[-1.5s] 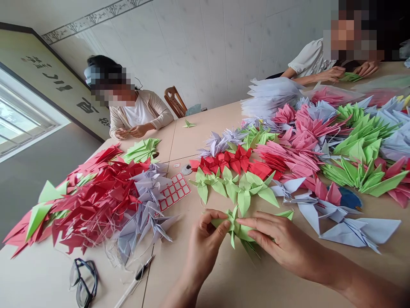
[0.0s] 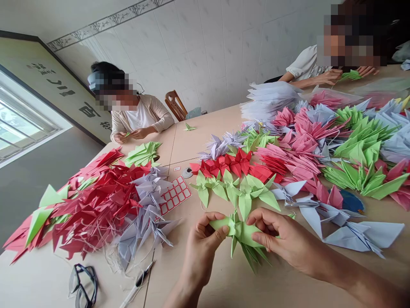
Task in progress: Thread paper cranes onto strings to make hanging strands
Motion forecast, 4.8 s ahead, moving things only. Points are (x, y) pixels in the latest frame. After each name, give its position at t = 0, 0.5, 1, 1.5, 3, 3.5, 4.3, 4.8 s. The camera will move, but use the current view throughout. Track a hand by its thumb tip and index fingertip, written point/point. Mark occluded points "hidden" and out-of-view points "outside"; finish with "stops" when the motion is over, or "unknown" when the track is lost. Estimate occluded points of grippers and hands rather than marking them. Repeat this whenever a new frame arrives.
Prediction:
strand of green paper cranes: (242, 234) (243, 233) (240, 232) (242, 244) (244, 238) (245, 240) (246, 242) (243, 244)
left hand: (229, 226)/(224, 220) (224, 223)/(228, 216) (235, 233)/(225, 215) (243, 249)/(237, 239) (223, 228)/(224, 217) (221, 219)/(218, 222) (221, 217)/(221, 215) (220, 216)/(221, 212)
right hand: (250, 232)/(248, 230) (248, 232)/(248, 230) (246, 236)/(250, 239) (247, 235)/(238, 234) (248, 234)/(249, 229) (248, 237)/(238, 222) (255, 235)/(237, 230) (253, 236)/(241, 233)

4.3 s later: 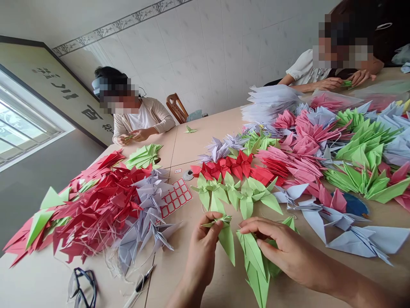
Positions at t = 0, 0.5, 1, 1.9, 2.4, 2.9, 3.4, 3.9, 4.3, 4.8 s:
strand of green paper cranes: (248, 246) (245, 248) (247, 247) (242, 240) (244, 239) (248, 236) (246, 229) (245, 234) (239, 243) (227, 236)
left hand: (222, 220)/(222, 218) (222, 219)/(222, 216) (225, 223)/(221, 211) (237, 233)/(218, 206) (230, 231)/(220, 207) (245, 245)/(222, 207) (230, 231)/(215, 206) (234, 237)/(214, 211) (236, 244)/(218, 215) (224, 227)/(199, 204)
right hand: (257, 239)/(239, 234) (255, 241)/(243, 237) (247, 227)/(245, 235) (260, 227)/(252, 234) (264, 228)/(253, 236) (267, 224)/(257, 233) (269, 230)/(261, 243) (269, 235)/(256, 239) (260, 238)/(254, 248) (238, 286)/(243, 258)

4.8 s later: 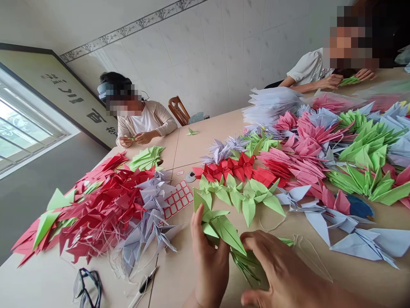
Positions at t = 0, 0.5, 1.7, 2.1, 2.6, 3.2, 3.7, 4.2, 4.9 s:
strand of green paper cranes: (229, 237) (234, 231) (247, 231) (249, 230) (247, 229) (251, 238) (248, 231) stops
left hand: (226, 228)/(201, 206) (224, 223)/(210, 204) (213, 216)/(227, 222) (232, 236)/(229, 224) (232, 227)/(225, 219) (238, 235)/(236, 227) (237, 236)/(225, 219) (238, 238)/(231, 224) (236, 231)/(227, 221)
right hand: (241, 287)/(246, 259) (259, 233)/(246, 225) (256, 220)/(260, 231) (259, 214)/(260, 223) (253, 230)/(251, 235) (257, 227)/(255, 232) (258, 228)/(255, 231) (256, 228)/(253, 229) (256, 216)/(253, 226)

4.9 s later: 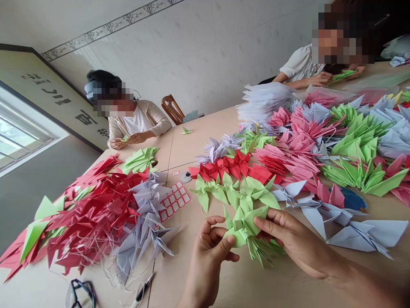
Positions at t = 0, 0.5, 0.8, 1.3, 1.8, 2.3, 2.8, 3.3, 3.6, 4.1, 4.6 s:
strand of green paper cranes: (247, 229) (246, 233) (245, 233) (247, 234) (247, 235) (248, 235) (247, 234) (246, 234) (239, 227) (235, 224) (235, 227)
left hand: (233, 233)/(224, 222) (241, 240)/(229, 219) (248, 243)/(229, 215) (253, 246)/(233, 219) (247, 240)/(233, 221) (249, 243)/(233, 223) (244, 236)/(232, 221) (233, 229)/(226, 218) (217, 220)/(212, 212) (213, 218)/(208, 210) (214, 216)/(208, 210)
right hand: (253, 216)/(251, 226) (247, 229)/(249, 239) (248, 227)/(248, 237) (245, 240)/(250, 247) (247, 239)/(248, 242) (245, 240)/(243, 242) (244, 240)/(246, 242) (247, 232)/(249, 239) (249, 266)/(248, 241) (254, 229)/(254, 239) (252, 227)/(254, 238)

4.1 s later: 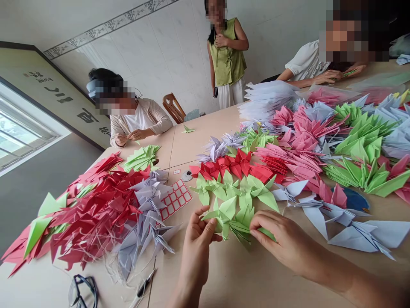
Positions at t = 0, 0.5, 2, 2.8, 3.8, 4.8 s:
strand of green paper cranes: (236, 222) (236, 225) (242, 238) (246, 239) stops
left hand: (213, 216)/(208, 208) (215, 215)/(208, 208) (220, 222)/(222, 223) (243, 236)/(231, 227) (246, 239)/(249, 233) (241, 231)/(240, 233)
right hand: (254, 228)/(255, 238) (252, 226)/(255, 237) (247, 232)/(241, 226) (244, 240)/(257, 247) (244, 239)/(251, 245) (243, 242)/(257, 249)

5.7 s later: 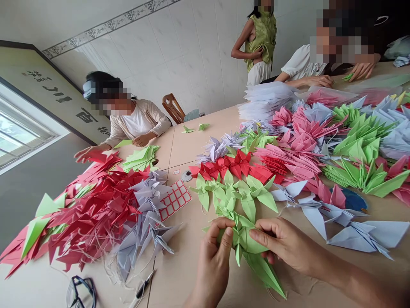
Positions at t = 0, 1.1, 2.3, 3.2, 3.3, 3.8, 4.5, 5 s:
strand of green paper cranes: (245, 240) (237, 231) (243, 230) (235, 229) (236, 229) (234, 228) (236, 233) (238, 236)
left hand: (232, 227)/(236, 229) (219, 225)/(214, 210) (239, 238)/(242, 236) (225, 225)/(227, 237) (226, 227)/(230, 238) (220, 222)/(222, 229) (232, 228)/(223, 214) (225, 225)/(232, 231)
right hand: (245, 235)/(266, 245) (249, 240)/(254, 241) (247, 235)/(253, 248) (247, 233)/(239, 219) (248, 233)/(240, 217) (250, 231)/(242, 217) (246, 231)/(245, 230) (245, 234)/(257, 243)

